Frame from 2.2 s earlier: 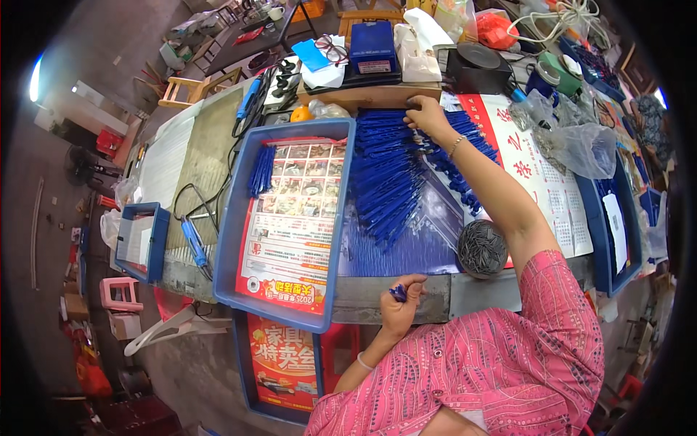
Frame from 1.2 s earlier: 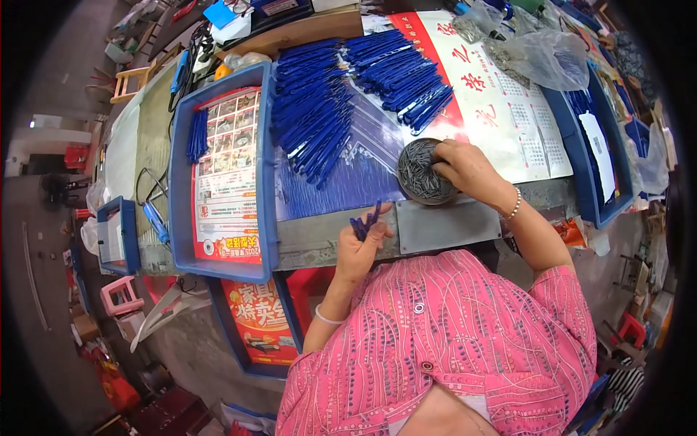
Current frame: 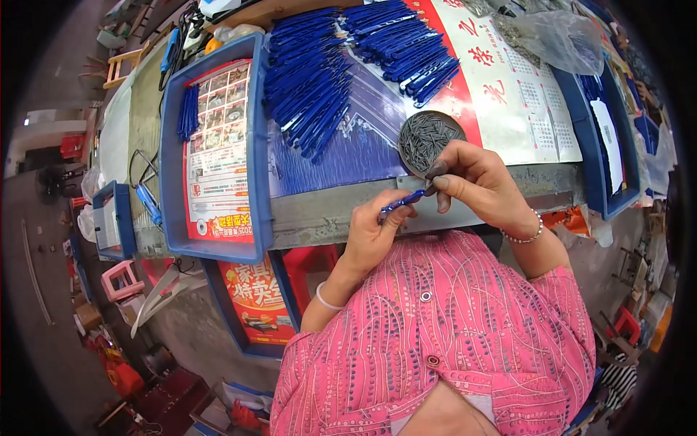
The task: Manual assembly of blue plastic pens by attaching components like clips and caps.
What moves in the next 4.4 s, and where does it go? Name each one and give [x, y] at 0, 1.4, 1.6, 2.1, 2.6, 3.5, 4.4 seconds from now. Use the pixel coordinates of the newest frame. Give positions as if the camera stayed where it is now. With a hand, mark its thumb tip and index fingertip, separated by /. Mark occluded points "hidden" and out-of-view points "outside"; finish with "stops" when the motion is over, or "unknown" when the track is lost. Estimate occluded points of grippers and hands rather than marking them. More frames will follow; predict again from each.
bunch of blue plastic pen parts: [399, 204] [379, 196] [384, 198] [396, 199] [400, 202] [411, 211] [408, 210]
left hand: [408, 206]/[413, 197] [388, 200]/[387, 184] [392, 203]/[390, 189] [398, 200]/[401, 192] [407, 204]/[412, 201] [420, 210]/[426, 210] [417, 212]/[425, 208]
right hand: [438, 182]/[433, 176] [440, 142]/[443, 131] [444, 138]/[443, 130] [441, 142]/[441, 132] [449, 142]/[451, 134] [435, 177]/[436, 171] [427, 183]/[428, 177]

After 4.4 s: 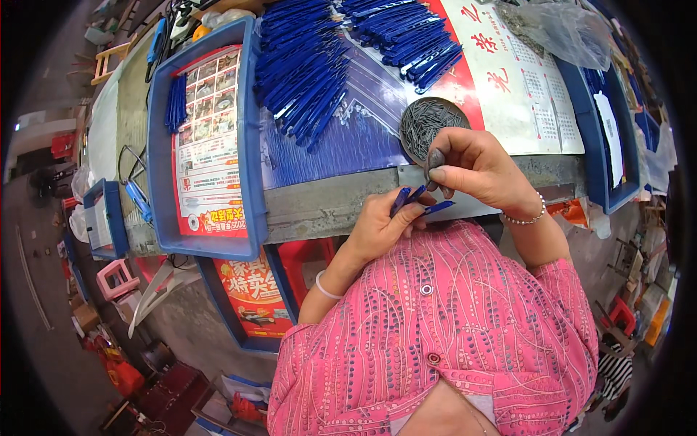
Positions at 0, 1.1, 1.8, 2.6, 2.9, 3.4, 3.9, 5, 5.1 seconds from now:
bunch of blue plastic pen parts: [412, 202] [399, 186] [304, 200] [318, 197] [332, 175] [382, 185] [399, 178] [423, 202] [424, 203]
blue plastic pen part with metal tip: hidden [420, 174] [303, 7] hidden hidden hidden hidden hidden hidden
left hand: [421, 203]/[428, 199] [409, 196]/[413, 206] [311, 181]/[327, 174] [327, 185]/[337, 172] [336, 173]/[346, 158] [395, 186]/[404, 184] [412, 180]/[420, 178] [422, 203]/[425, 189] [422, 204]/[426, 190]
right hand: [433, 175]/[434, 168] [420, 193]/[403, 153] outside [360, 3]/outside [447, 105]/[440, 96] [445, 130]/[445, 117] [451, 134]/[451, 130] [455, 193]/[448, 178] [452, 198]/[447, 181]

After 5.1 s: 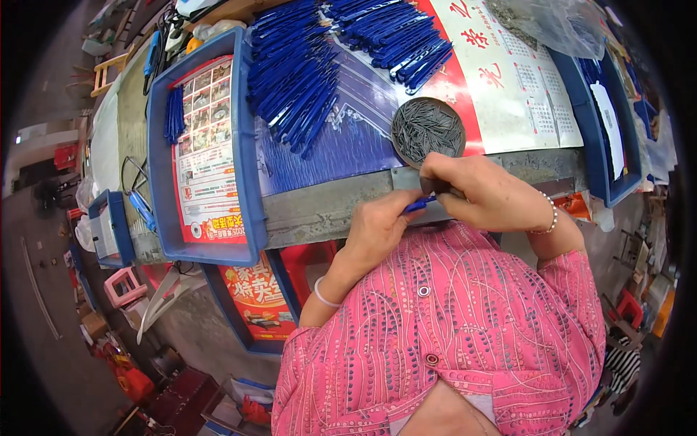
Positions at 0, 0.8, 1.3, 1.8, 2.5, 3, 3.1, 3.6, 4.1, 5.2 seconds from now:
bunch of blue plastic pen parts: [416, 205] [406, 205] [409, 199] [417, 207] [419, 210] [422, 216] [421, 214] [375, 148] [269, 20] hidden
left hand: [415, 206]/[418, 191] [407, 205]/[407, 208] [411, 198]/[412, 206] [419, 207]/[418, 212] [425, 214]/[419, 216] [427, 222]/[417, 215] [426, 219]/[419, 212] [386, 156]/[379, 154] [297, 14]/[290, 12] [209, 88]/[199, 86]
right hand: [444, 198]/[437, 182] [436, 128]/[433, 116] [440, 141]/[431, 120] [431, 163]/[431, 158] [436, 196]/[431, 176] [429, 202]/[427, 188] [425, 198]/[424, 185] [463, 150]/[465, 143] [471, 169]/[473, 157] [474, 180]/[475, 168]

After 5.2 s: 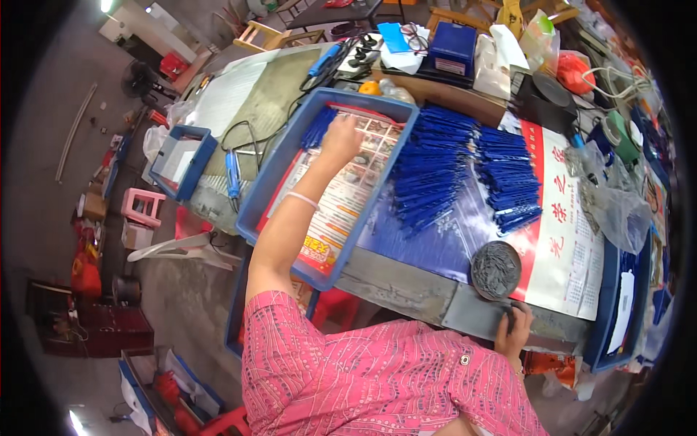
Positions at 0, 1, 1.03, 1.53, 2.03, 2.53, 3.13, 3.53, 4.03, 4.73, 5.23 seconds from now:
bunch of blue plastic pen parts: [319, 129] [327, 125] [327, 125] [328, 124] [325, 124] [321, 124] [322, 127] [320, 127] [354, 156] [429, 271] [425, 278]
left hand: [363, 133]/[355, 125] [338, 130]/[317, 125] [339, 130]/[317, 124] [338, 128]/[319, 121] [331, 131]/[318, 118] [328, 125]/[317, 118] [330, 122]/[322, 119] [331, 121]/[323, 116] [369, 166]/[366, 145] [440, 273]/[442, 268] [436, 278]/[440, 270]

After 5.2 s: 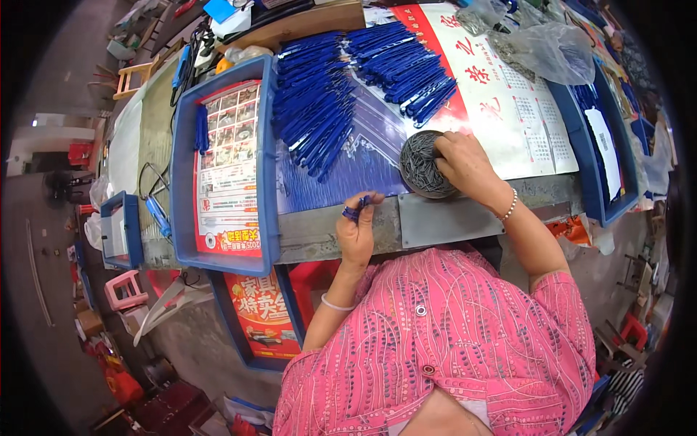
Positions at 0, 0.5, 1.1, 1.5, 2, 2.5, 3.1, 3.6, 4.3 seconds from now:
bunch of blue plastic pen parts: [355, 210] [409, 194] [407, 206] [406, 209] [405, 215] [396, 210] [315, 218] [331, 217] [349, 202]
blue plastic pen part with metal tip: hidden hidden hidden hidden hidden [406, 208] [316, 69] [320, 64] hidden
left hand: [369, 204]/[371, 194] [409, 200]/[409, 181] [412, 212]/[413, 197] [409, 213]/[411, 198] [405, 221]/[407, 209] [406, 219]/[407, 206] [324, 213]/[332, 207] [342, 214]/[347, 206] [357, 199]/[358, 191]
right hand: [441, 160]/[441, 151] [439, 184]/[439, 173] [446, 183]/[442, 181] [446, 189]/[445, 186] [440, 197]/[441, 196] [420, 203]/[424, 193] [341, 61]/[344, 63] [348, 57]/[349, 50] [442, 161]/[439, 151]

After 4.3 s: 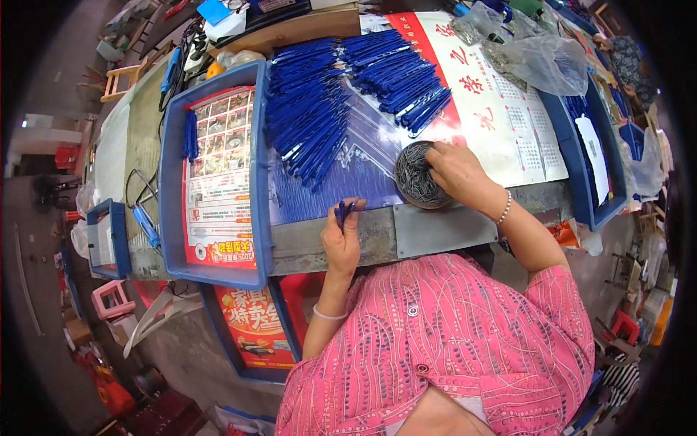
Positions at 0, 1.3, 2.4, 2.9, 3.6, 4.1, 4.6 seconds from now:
bunch of blue plastic pen parts: [343, 214] [404, 223] [400, 233] [407, 237] [393, 230] [407, 223] [413, 232]
left hand: [352, 210]/[352, 202] [407, 228]/[408, 208] [401, 234]/[403, 220] [403, 239]/[409, 227] [400, 235]/[402, 230] [411, 227]/[413, 209] [411, 236]/[418, 224]
right hand: [435, 171]/[433, 161] [434, 209]/[433, 204] [442, 225]/[433, 205] [435, 236]/[426, 208] [437, 168]/[435, 159] [438, 191]/[434, 182] [441, 196]/[438, 186]

